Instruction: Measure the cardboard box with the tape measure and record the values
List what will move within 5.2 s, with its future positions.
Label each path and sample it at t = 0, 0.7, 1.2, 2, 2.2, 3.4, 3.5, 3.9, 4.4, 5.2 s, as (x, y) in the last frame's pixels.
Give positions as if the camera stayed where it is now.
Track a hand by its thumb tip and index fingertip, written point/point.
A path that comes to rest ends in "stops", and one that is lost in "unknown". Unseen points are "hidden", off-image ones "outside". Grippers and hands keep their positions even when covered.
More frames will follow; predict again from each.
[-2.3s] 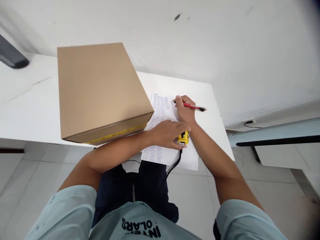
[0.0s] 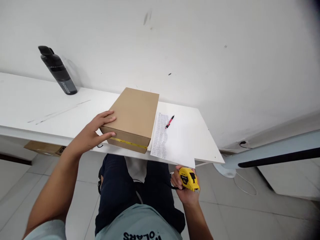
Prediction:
brown cardboard box with yellow tape: (133, 120) (137, 122) (137, 122) (137, 122) (137, 122) (137, 122) (137, 122) (137, 122) (137, 121) (114, 122)
yellow tape measure: (189, 179) (163, 181) (190, 161) (179, 140) (176, 139) (176, 136) (179, 141) (164, 170) (170, 167) (179, 162)
left hand: (116, 136)/(117, 119) (145, 195)/(151, 188) (103, 139)/(98, 135) (106, 134)/(108, 125) (107, 134)/(108, 125) (104, 133)/(106, 130) (103, 139)/(106, 137) (152, 180)/(153, 179) (166, 145)/(162, 129) (73, 130)/(84, 122)
right hand: (191, 168)/(177, 169) (169, 188)/(165, 164) (182, 166)/(199, 150) (171, 145)/(184, 132) (168, 144)/(180, 130) (170, 142)/(184, 128) (172, 147)/(194, 131) (162, 175)/(173, 155) (175, 165)/(174, 156) (183, 160)/(183, 152)

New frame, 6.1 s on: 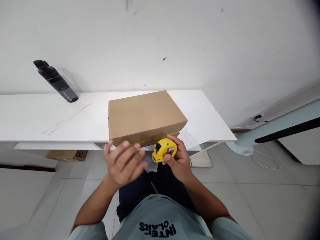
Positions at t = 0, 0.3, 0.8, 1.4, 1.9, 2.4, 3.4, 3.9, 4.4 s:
yellow tape measure: (165, 150) (164, 154) (207, 105) (198, 107) (198, 108) (192, 142) (187, 153) (184, 146) (170, 166)
left hand: (145, 156)/(145, 150) (147, 167)/(153, 167) (95, 136)/(94, 133) (112, 140)/(112, 133) (112, 140)/(112, 133) (138, 165)/(142, 179) (113, 150)/(101, 137) (111, 138)/(96, 128) (157, 174)/(159, 170)
right hand: (163, 155)/(166, 138) (161, 162)/(166, 142) (204, 110)/(214, 98) (195, 112)/(203, 99) (195, 112)/(204, 99) (190, 147)/(194, 128) (188, 158)/(187, 132) (187, 152)/(188, 128) (169, 178)/(171, 162)

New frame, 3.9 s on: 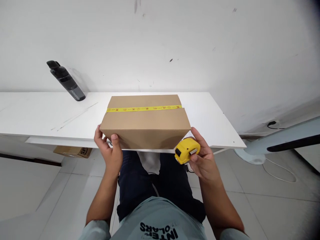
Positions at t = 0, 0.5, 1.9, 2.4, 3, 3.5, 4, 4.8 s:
yellow tape measure: (187, 150) (171, 170) (179, 176) (181, 206) (150, 153) (146, 146) (154, 180) (154, 161)
left hand: (114, 138)/(100, 128) (158, 177)/(160, 173) (161, 159)/(162, 156) (154, 85)/(158, 87) (151, 96)/(158, 96) (156, 96)/(158, 95) (157, 98)/(157, 97) (147, 69)/(144, 75)
right hand: (190, 156)/(192, 131) (170, 182)/(173, 166) (166, 195)/(186, 156) (154, 216)/(158, 173) (139, 166)/(151, 132) (131, 160)/(156, 126) (132, 196)/(148, 167) (146, 181)/(152, 151)

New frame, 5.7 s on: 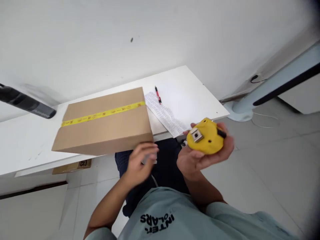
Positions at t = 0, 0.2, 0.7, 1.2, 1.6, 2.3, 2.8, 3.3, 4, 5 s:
brown cardboard box with yellow tape: (105, 122) (101, 110) (88, 104) stops
yellow tape measure: (206, 137) (229, 133) (146, 144) (147, 150) (149, 110) (142, 101) stops
red and black pen: (158, 95) (158, 95) (158, 95) (158, 95) (161, 92) (170, 92) (166, 97) (167, 96) stops
sheet of paper with handwriting: (173, 107) (173, 107) (173, 107) (166, 115) (161, 119) stops
left hand: (150, 155)/(153, 150) (138, 131)/(138, 129) (140, 132)/(155, 131) (145, 135)/(150, 136) (159, 102)/(160, 103) (144, 95)/(145, 92) (143, 93)/(143, 89) (142, 92)/(143, 91) stops
right hand: (148, 159)/(150, 133) (178, 143)/(207, 116) (143, 156)/(141, 142) (177, 121)/(177, 119) (165, 95)/(161, 87) (167, 92)/(169, 92) (157, 99)/(158, 98) (158, 101)/(160, 103) stops

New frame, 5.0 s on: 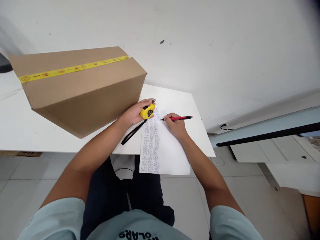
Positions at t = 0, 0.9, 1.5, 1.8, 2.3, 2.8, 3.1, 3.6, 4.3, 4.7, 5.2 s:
yellow tape measure: (147, 111) (148, 112) (148, 112) (148, 113) (151, 118) outside outside (121, 208) (105, 221) (100, 212) (110, 212)
red and black pen: (178, 118) (178, 118) (181, 118) (182, 117) (165, 109) (169, 114) (163, 111) stops
left hand: (154, 100)/(153, 101) (155, 102)/(154, 102) (155, 103)/(154, 103) (155, 103)/(154, 103) (163, 115)/(160, 113) outside outside (119, 211)/(119, 194) (107, 209)/(103, 203) (93, 207)/(89, 205) (102, 215)/(93, 221)
right hand: (165, 117)/(165, 120) (166, 117)/(166, 121) (169, 115)/(168, 117) (180, 113)/(180, 108) (175, 114)/(171, 113) (173, 120)/(176, 114) (165, 142)/(163, 130) (124, 200)/(124, 200) (106, 215)/(99, 208) (106, 219)/(99, 202) (113, 217)/(108, 203)

